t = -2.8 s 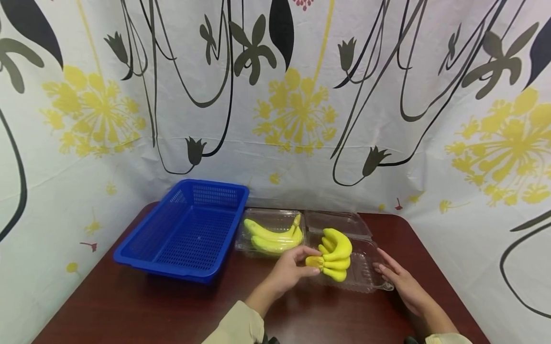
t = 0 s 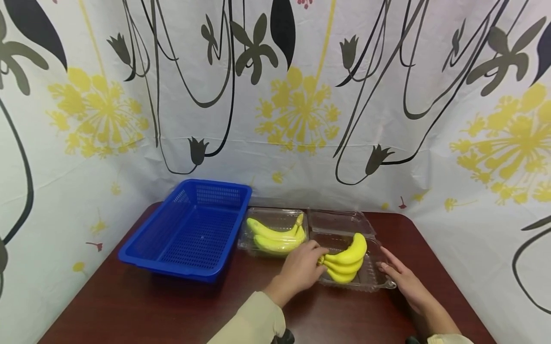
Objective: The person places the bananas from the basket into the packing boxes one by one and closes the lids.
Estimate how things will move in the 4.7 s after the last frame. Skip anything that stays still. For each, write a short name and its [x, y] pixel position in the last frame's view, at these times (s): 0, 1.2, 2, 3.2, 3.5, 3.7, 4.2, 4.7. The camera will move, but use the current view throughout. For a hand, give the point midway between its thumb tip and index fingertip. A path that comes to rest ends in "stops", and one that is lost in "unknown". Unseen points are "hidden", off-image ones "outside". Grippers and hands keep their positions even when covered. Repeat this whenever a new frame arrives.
left hand: [333, 259] [338, 262] [328, 263] [316, 261] [316, 260] [319, 262] stops

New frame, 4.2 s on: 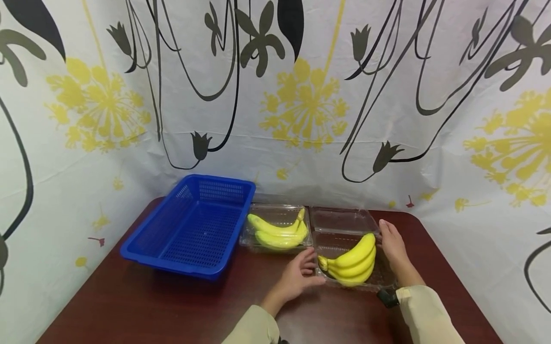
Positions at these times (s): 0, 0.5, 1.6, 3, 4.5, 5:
right hand: [389, 221] [394, 222] [401, 225] [415, 230] [399, 245] [399, 245]

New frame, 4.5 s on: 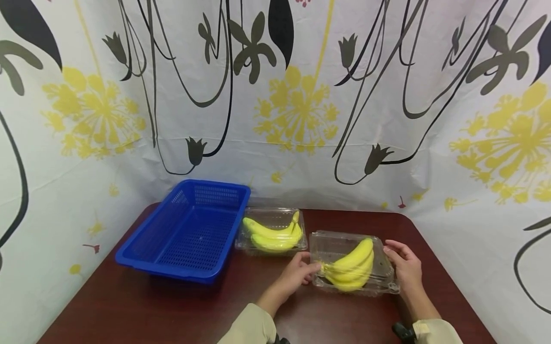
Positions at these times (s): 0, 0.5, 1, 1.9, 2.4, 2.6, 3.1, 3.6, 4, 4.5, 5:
bunch of yellow bananas: [351, 268] [351, 268] [351, 267] [348, 257] [345, 249] [346, 249] [345, 248] [344, 248] [344, 247] [345, 242] [345, 242]
clear plastic clamshell box: [352, 264] [352, 264] [352, 264] [347, 254] [345, 246] [345, 246] [345, 244] [344, 244] [344, 243] [345, 240] [344, 238]

